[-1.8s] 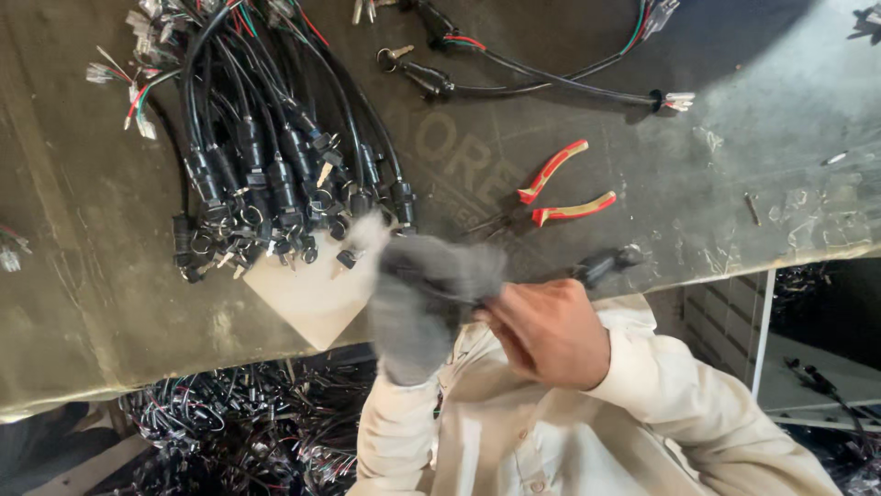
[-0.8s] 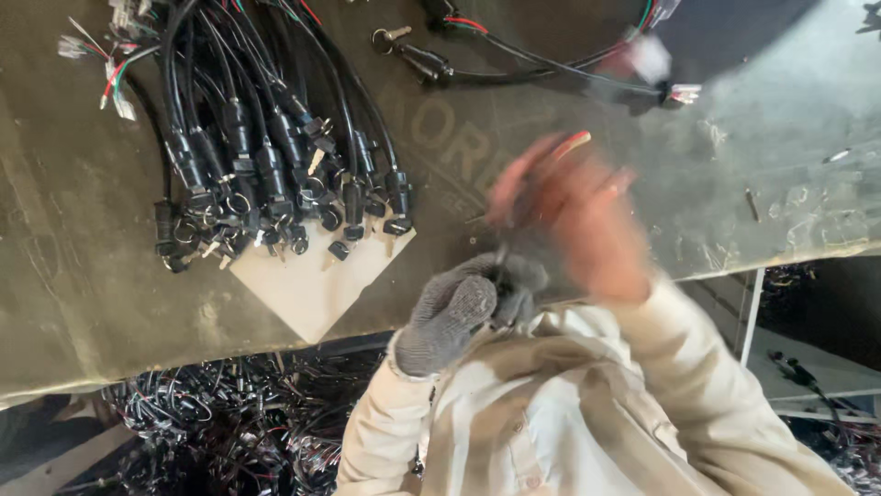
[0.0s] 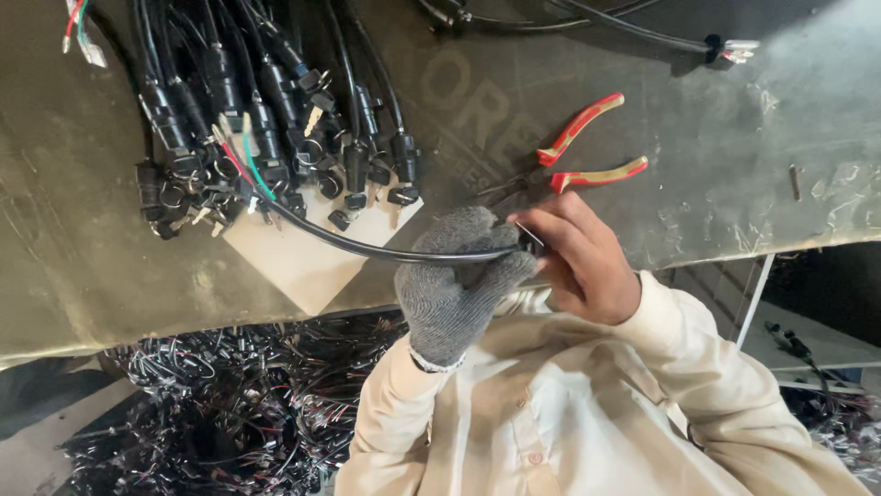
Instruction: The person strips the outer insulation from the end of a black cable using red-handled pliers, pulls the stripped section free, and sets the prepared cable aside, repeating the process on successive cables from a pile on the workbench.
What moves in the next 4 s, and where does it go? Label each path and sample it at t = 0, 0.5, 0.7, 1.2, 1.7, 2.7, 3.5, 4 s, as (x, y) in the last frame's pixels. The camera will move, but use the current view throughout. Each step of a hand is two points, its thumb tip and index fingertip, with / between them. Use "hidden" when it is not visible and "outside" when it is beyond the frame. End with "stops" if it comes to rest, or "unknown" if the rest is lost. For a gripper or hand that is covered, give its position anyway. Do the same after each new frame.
red-handled pliers: (548, 172) (548, 172) (548, 172) (548, 172) (548, 172) (548, 230) (540, 234) (547, 248)
black cable with key switch: (434, 258) (455, 217) (446, 217) (425, 323) (407, 161) (546, 143) (517, 164) (529, 153)
left hand: (527, 261)/(504, 236) (509, 256)/(504, 220) (528, 264)/(518, 225) (532, 325)/(531, 304) (455, 233)/(472, 202) (515, 285)/(502, 226) (516, 285)/(484, 208) (500, 267)/(471, 226)
right hand: (547, 256)/(524, 221) (528, 250)/(514, 229) (526, 255)/(532, 267) (533, 316)/(500, 308) (505, 278)/(519, 183) (545, 225)/(522, 188) (538, 249)/(537, 213) (543, 261)/(555, 228)

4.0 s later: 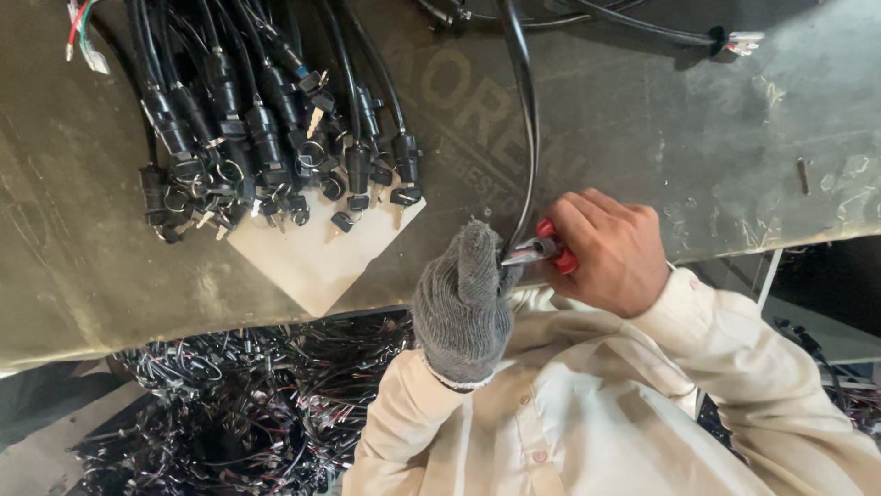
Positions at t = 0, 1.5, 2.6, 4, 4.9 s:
red-handled pliers: (551, 247) (550, 149) stops
black cable with key switch: (603, 12) hidden (499, 270) (507, 125) (406, 239)
left hand: (503, 266)/(473, 226) (454, 167)/(415, 98) (311, 305)/(381, 254) (482, 236)/(496, 211) (519, 264)/(496, 236)

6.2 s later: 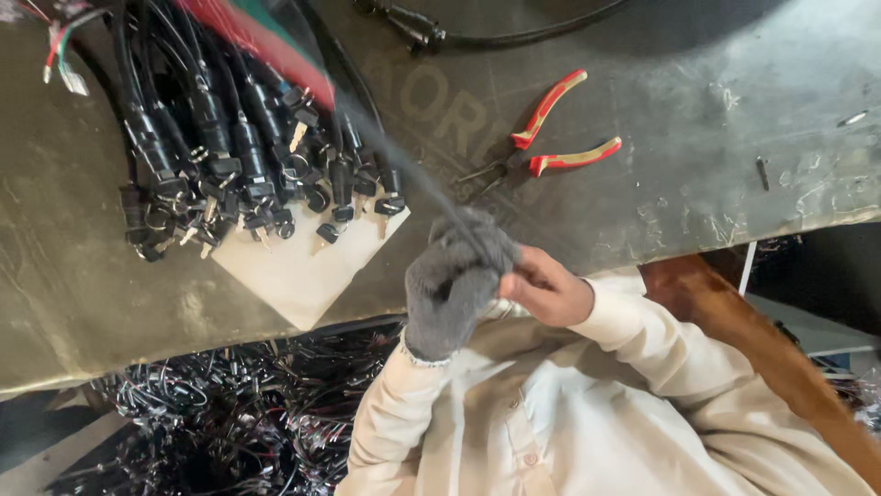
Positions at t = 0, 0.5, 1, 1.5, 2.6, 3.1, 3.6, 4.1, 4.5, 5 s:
red-handled pliers: (527, 154) (527, 154) (548, 228) (542, 242) (532, 251) (519, 167) (500, 156) (570, 144) (536, 221) (550, 225)
black cable with key switch: (420, 179) (427, 141) (540, 156) (544, 166) (553, 149) (310, 112) (185, 85) stops
black cable with key switch: (516, 39) (516, 39) (516, 39) (516, 39) (516, 39) (516, 39) (513, 110) (495, 100) (536, 120) (594, 148)
left hand: (498, 271)/(500, 257) (458, 242)/(464, 213) (510, 289)/(490, 228) (504, 298)/(467, 218) (495, 289)/(468, 222) (323, 200)/(248, 151) (442, 192)/(411, 119) (486, 232)/(432, 172) (512, 254)/(456, 184) (521, 285)/(512, 213)
right hand: (510, 281)/(487, 263) (533, 198)/(539, 109) (528, 239)/(524, 220) (512, 239)/(518, 214) (493, 252)/(523, 226) (500, 206)/(521, 131) (511, 128)/(482, 111) (556, 173)/(565, 135) (529, 239)/(533, 212) (504, 218)/(526, 199)

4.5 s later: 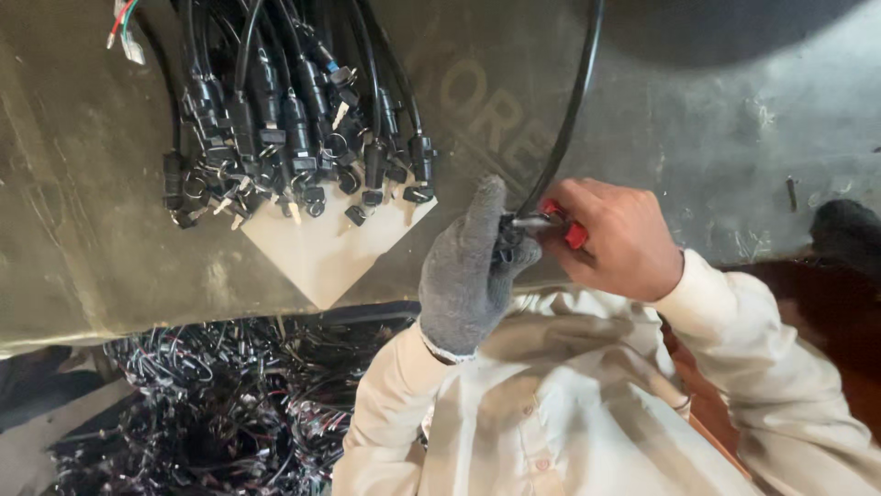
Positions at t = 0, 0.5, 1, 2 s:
red-handled pliers: (559, 223) (574, 227) (539, 161) (538, 163)
black cable with key switch: (569, 124) (625, 157) (182, 17) hidden
bundle of black key-switch cables: (278, 94) (278, 94) (282, 81) (90, 71)
left hand: (534, 252)/(487, 178) (539, 282)/(537, 211) (324, 132)/(225, 82) (255, 46)/(238, 21)
right hand: (549, 240)/(556, 214) (528, 217)/(552, 200) (508, 198)/(543, 122) (505, 177)/(539, 130)

